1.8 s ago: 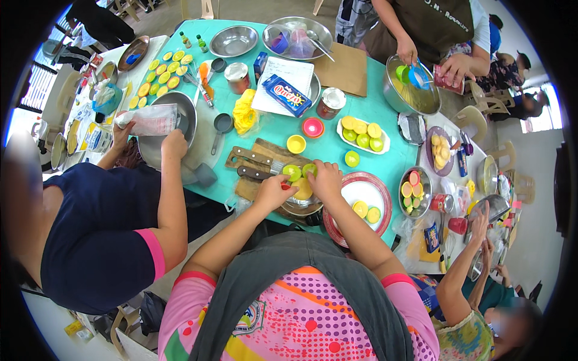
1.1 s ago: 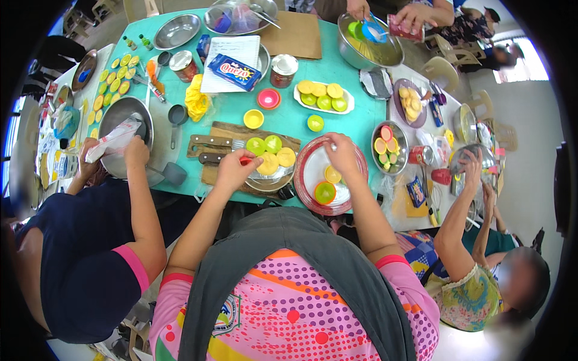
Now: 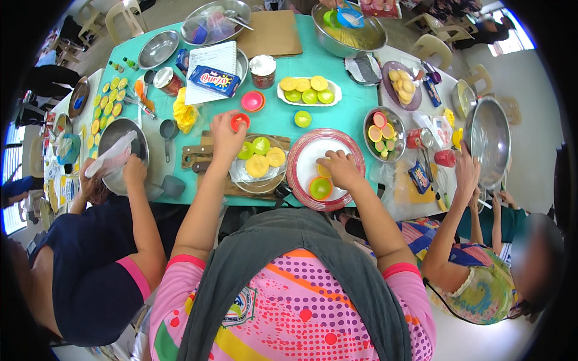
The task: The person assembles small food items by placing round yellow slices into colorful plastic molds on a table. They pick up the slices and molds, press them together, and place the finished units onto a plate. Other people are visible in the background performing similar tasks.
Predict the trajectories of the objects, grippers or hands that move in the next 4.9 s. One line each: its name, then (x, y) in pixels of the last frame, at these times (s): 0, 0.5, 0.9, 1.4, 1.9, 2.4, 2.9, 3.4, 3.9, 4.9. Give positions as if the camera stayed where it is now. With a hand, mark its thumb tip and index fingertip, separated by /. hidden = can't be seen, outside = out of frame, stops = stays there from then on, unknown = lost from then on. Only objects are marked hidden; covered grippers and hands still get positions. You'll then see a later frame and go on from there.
yellow plastic mold: (324, 170) (304, 154) (296, 153) (297, 158) (291, 158) (287, 160) (287, 166) (269, 152) (254, 167) (258, 153)
round yellow cake: (324, 168) (303, 153) (296, 152) hidden hidden hidden (291, 170) (291, 167) (272, 174) (274, 176)
left hand: (242, 125)/(236, 113) (284, 160)/(284, 151) (288, 159)/(290, 146) (302, 168)/(297, 152) (293, 173)/(293, 155) (288, 175)/(291, 157) (288, 177)/(288, 157) (276, 164)/(270, 143) (258, 169)/(252, 156) (254, 149)/(259, 142)
right hand: (332, 172)/(320, 161) (303, 167)/(306, 140) (293, 164)/(303, 138) (301, 170)/(304, 150) (303, 158)/(288, 146) (300, 154)/(283, 151) (299, 158)/(283, 155) (291, 170)/(284, 157) (272, 183)/(275, 162) (303, 166)/(312, 151)

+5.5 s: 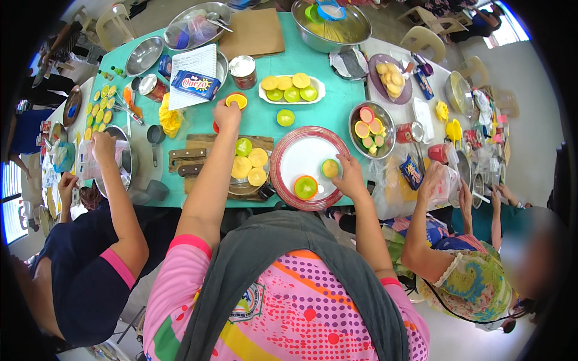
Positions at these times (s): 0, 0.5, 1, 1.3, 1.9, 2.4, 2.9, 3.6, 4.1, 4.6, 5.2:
green plastic mold: (331, 169) (330, 164) (291, 156) (281, 158) (273, 158) (194, 150) (191, 160) (237, 101) stops
round yellow cake: (331, 168) (329, 163) (315, 161) (305, 160) (283, 158) (225, 166) (221, 172) stops
blue plastic mold: hidden hidden hidden hidden hidden hidden hidden hidden hidden (283, 123) (268, 145)
left hand: (234, 101)/(229, 99) (251, 107)/(238, 100) (298, 170)/(296, 141) (287, 170)/(287, 144) (277, 170)/(276, 143) (208, 150)/(193, 137) (202, 159)/(188, 147) (244, 107)/(234, 93) (235, 120)/(231, 113) (224, 148)/(222, 140) (280, 158)/(277, 130)
right hand: (336, 177)/(339, 155) (325, 171)/(327, 152) (298, 151)/(292, 144) (292, 153)/(279, 150) (291, 156)/(278, 147) (232, 175)/(223, 154) (230, 178)/(217, 164) (318, 182)/(321, 165) (294, 165)/(300, 142) (281, 128)/(292, 109) (281, 146)/(275, 135)

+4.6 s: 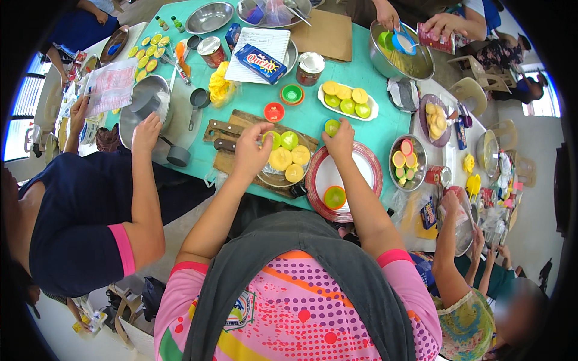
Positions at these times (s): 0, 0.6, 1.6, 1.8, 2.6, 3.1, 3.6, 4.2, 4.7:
blue plastic mold: (332, 130) (325, 148) (245, 140) (240, 146) (297, 149) (327, 127) stops
round green cake: (332, 127) hidden (270, 179) (268, 178) (276, 174) stops
round yellow cake: (359, 96) (359, 96) (359, 96) (359, 96) (359, 96) (359, 96) (356, 95) (370, 106) (373, 107)
left hand: (271, 135)/(272, 126) (325, 162)/(330, 136) (256, 145)/(249, 126) (254, 152)/(245, 133) (293, 154)/(295, 138) (312, 133)/(313, 127) (324, 130)/(325, 126) (324, 108)/(324, 105) (334, 142)/(332, 137)
right hand: (325, 133)/(341, 119) (330, 152)/(325, 139) (279, 187)/(267, 169) (276, 187)/(264, 170) (297, 163)/(306, 131) (318, 135)/(330, 116) (349, 102)/(356, 86) (363, 112)/(373, 100) (358, 147)/(369, 131)

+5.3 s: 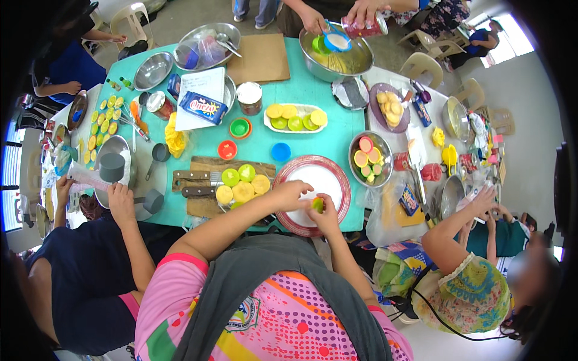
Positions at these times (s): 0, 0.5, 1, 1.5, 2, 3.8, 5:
orange plastic mold: (317, 206) (314, 197) (303, 176) (314, 191) (303, 181) stops
round green cake: (317, 205) (318, 193) (319, 180) (316, 118) (295, 115) (279, 103) (277, 104)
round green cake: (295, 124) (295, 124) (295, 124) (295, 124) hidden (295, 120) (316, 161)
left hand: (309, 205)/(314, 189) (307, 208)/(322, 185) (308, 197)/(308, 168) (305, 206)/(317, 183) (290, 134)/(288, 120) (284, 114)/(273, 94) (281, 114)/(269, 95)
right hand: (311, 208)/(317, 194) (325, 189)/(307, 180) (324, 186)/(316, 166) (313, 129)/(316, 107) (294, 128)/(295, 101) (290, 130)/(296, 107) (315, 171)/(313, 154)

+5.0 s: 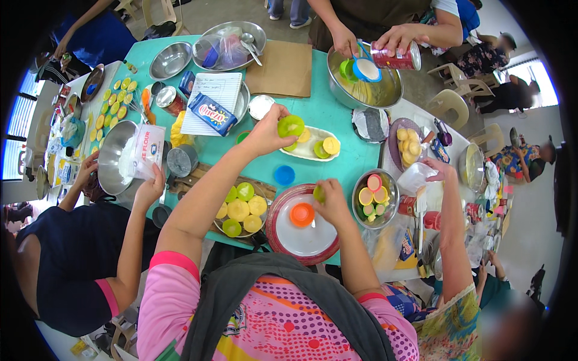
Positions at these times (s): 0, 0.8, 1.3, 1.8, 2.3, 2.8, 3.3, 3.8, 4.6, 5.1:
round green cake: (291, 126) (292, 142) (291, 144) (292, 141) (309, 141) (307, 144) (304, 143) hidden hidden (306, 142)
round yellow cake: (303, 135) hidden hidden (309, 133) (341, 133) (329, 132) (319, 133) stops
round green cake: (320, 193) (320, 211) stops
left hand: (293, 138)/(285, 114) (291, 154)/(293, 131) (291, 157)/(292, 134) (291, 154)/(293, 130) (304, 153)/(311, 133) (301, 153)/(312, 132) (300, 137)/(306, 128) (315, 143)/(324, 123) (318, 143)/(329, 128) (308, 140)/(318, 123)
right hand: (317, 201)/(318, 183) (302, 139)/(306, 129) (295, 145)/(299, 130) (303, 138)/(308, 126) (334, 134)/(345, 124) (322, 134)/(330, 122) (315, 139)/(318, 125) (324, 151)/(332, 128) (322, 150)/(333, 135) (331, 175)/(337, 161)

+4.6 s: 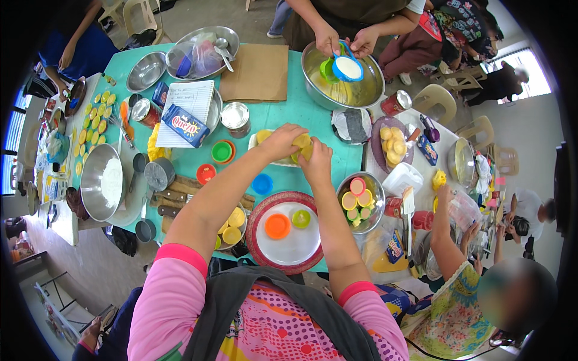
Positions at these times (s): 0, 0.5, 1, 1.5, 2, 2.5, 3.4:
round green cake: (301, 219) (301, 219) (300, 218) (302, 218) (275, 154) stops
left hand: (296, 147)/(307, 132) (284, 146)/(294, 127) (233, 176)/(235, 159) (221, 189)/(223, 171) (271, 142)/(268, 130) (275, 139)/(269, 127) (275, 137)/(276, 128)
right hand: (301, 155)/(312, 138) (310, 181)/(317, 165) (304, 226)/(298, 207) (302, 223)/(298, 206) (270, 162)/(280, 142) (264, 160)/(284, 140) (276, 162)/(293, 143)

